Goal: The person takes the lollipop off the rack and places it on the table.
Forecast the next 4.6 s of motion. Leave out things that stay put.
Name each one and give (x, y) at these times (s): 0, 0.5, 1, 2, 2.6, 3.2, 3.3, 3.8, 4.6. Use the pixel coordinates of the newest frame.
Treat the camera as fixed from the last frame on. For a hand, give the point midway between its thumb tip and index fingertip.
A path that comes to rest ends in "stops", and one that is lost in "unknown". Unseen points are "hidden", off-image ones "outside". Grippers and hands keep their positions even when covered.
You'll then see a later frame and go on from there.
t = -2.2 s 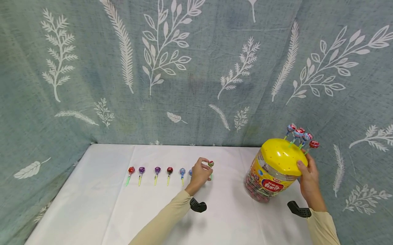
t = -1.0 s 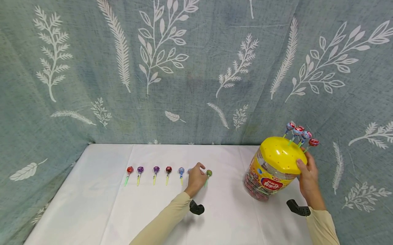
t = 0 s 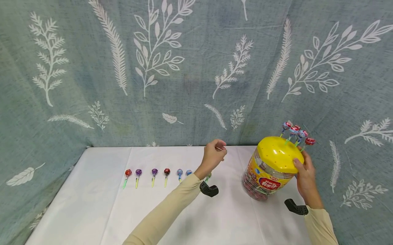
blue lollipop with green stick: (294, 130) (294, 130) (294, 130) (295, 124) (271, 140) (237, 153) (233, 155) (206, 165) (165, 179)
left hand: (219, 147) (242, 139) (267, 133) (287, 125) (263, 142) (231, 154) (227, 156) (202, 167) (160, 180)

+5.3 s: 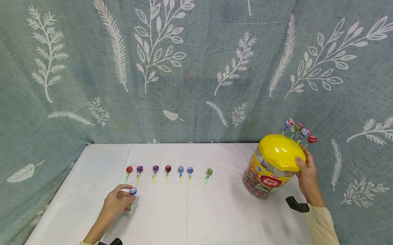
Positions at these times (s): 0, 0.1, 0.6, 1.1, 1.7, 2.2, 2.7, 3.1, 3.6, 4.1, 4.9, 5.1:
blue lollipop with green stick: (133, 192) (130, 193) (121, 196) stops
blue lollipop with yellow stick: (289, 123) (289, 123) (289, 123) (289, 123) (289, 123) (289, 123) (289, 123) (289, 123) (289, 123) (289, 123) (283, 116) (277, 119)
left hand: (128, 191) (125, 192) (115, 195) (114, 190) (136, 173) (161, 157) (202, 137) (230, 129) (248, 126) (266, 124) (274, 118) (268, 121)

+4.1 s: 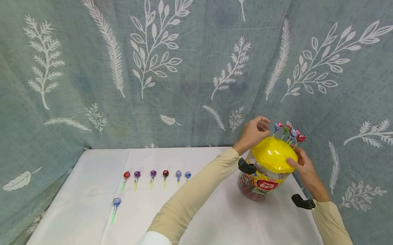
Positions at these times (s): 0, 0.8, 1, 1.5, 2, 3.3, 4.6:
blue lollipop with yellow stick: (278, 126) (276, 121) (269, 124) (244, 135) (216, 147) (153, 169) (134, 194)
left hand: (262, 128) (269, 122) (263, 125) (239, 135) (213, 146) (150, 169) (129, 193)

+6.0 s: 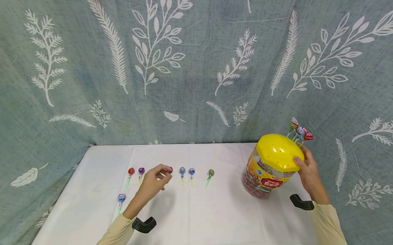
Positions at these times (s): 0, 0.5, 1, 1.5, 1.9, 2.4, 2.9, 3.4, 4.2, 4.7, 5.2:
green lollipop: (294, 125) (294, 125) (294, 125) (294, 125) (294, 125) (294, 125) (294, 125) (289, 118) (261, 128) (240, 146) (219, 159)
left hand: (165, 173) (187, 157) (210, 144) (232, 135) (251, 127) (270, 128) (284, 127) (281, 120) (255, 130) (234, 147) (214, 160)

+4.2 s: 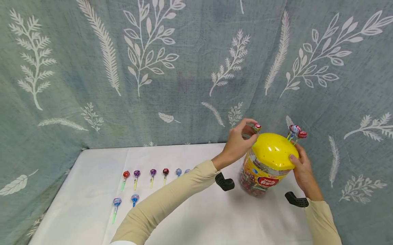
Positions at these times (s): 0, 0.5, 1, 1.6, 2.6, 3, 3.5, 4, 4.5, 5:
green lollipop: (256, 128) (236, 147) (216, 160) (191, 173) (159, 189) (154, 196) (149, 203) stops
left hand: (250, 130) (230, 148) (210, 161) (185, 174) (153, 189) (149, 196) (143, 202) (144, 202) (146, 192) (164, 173)

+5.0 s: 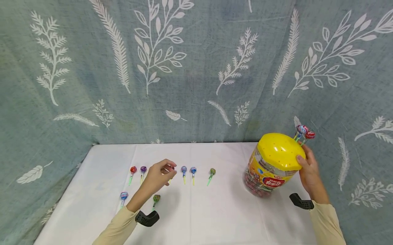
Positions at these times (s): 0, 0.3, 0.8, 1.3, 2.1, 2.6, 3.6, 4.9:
blue and red lollipop: (302, 129) (302, 129) (302, 129) (302, 129) (302, 129) (302, 129) (298, 122) (267, 154)
left hand: (169, 169) (182, 161) (209, 151) (236, 138) (276, 126) (293, 129) (290, 123) (259, 156)

